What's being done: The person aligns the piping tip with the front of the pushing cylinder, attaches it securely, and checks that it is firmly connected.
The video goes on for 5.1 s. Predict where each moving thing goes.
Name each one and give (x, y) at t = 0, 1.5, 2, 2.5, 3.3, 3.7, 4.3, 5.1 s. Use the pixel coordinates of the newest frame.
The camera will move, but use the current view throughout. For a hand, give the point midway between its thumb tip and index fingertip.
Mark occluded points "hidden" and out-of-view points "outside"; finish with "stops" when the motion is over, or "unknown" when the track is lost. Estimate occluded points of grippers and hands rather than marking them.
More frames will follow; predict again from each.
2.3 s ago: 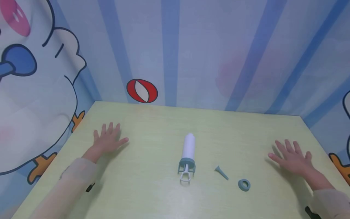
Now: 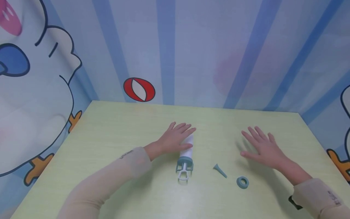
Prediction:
narrow teal piping tip: (220, 170) (220, 170) (220, 170) (221, 171) (220, 165) (217, 154) (211, 142) (206, 134)
teal coupler ring: (242, 182) (242, 182) (242, 182) (241, 182) (241, 180) (238, 170) (229, 152) (220, 139)
left hand: (192, 135) (212, 159) (214, 161) (214, 163) (212, 157) (210, 148) (204, 138) (200, 132)
right hand: (236, 140) (229, 157) (231, 167) (233, 173) (234, 176) (232, 167) (222, 150) (214, 138)

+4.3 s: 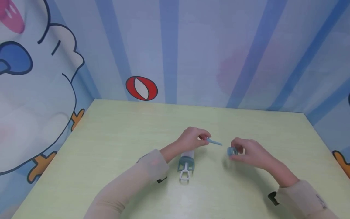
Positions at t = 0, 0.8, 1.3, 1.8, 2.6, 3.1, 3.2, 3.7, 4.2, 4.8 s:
narrow teal piping tip: (214, 142) (209, 134) (209, 136) (211, 138) (216, 140) (216, 141) (216, 142) (215, 143) (217, 140) (220, 139)
teal coupler ring: (232, 152) (223, 139) (218, 138) (214, 138) (212, 139) (211, 139) (211, 139) (209, 142) (212, 139) (215, 138)
left hand: (207, 138) (203, 132) (203, 133) (205, 134) (206, 136) (206, 137) (205, 138) (204, 140) (202, 137) (195, 133)
right hand: (225, 151) (217, 138) (212, 136) (209, 137) (207, 137) (207, 138) (207, 138) (205, 141) (206, 138) (210, 136)

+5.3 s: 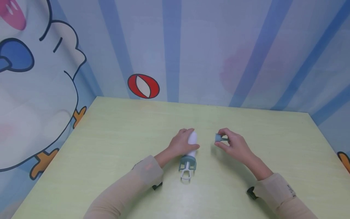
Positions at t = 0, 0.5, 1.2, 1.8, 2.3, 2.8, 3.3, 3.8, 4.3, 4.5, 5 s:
narrow teal piping tip: (223, 139) (224, 138) (225, 139) (221, 142) (218, 143) (217, 145) (216, 146) (216, 147) stops
teal coupler ring: (218, 138) (219, 137) (219, 139) (216, 143) (212, 144) (211, 145) (210, 146) (210, 146) (210, 146) stops
left hand: (194, 134) (196, 135) (201, 139) (199, 143) (200, 146) (199, 146) stops
right hand: (213, 137) (214, 136) (214, 137) (211, 141) (208, 143) stops

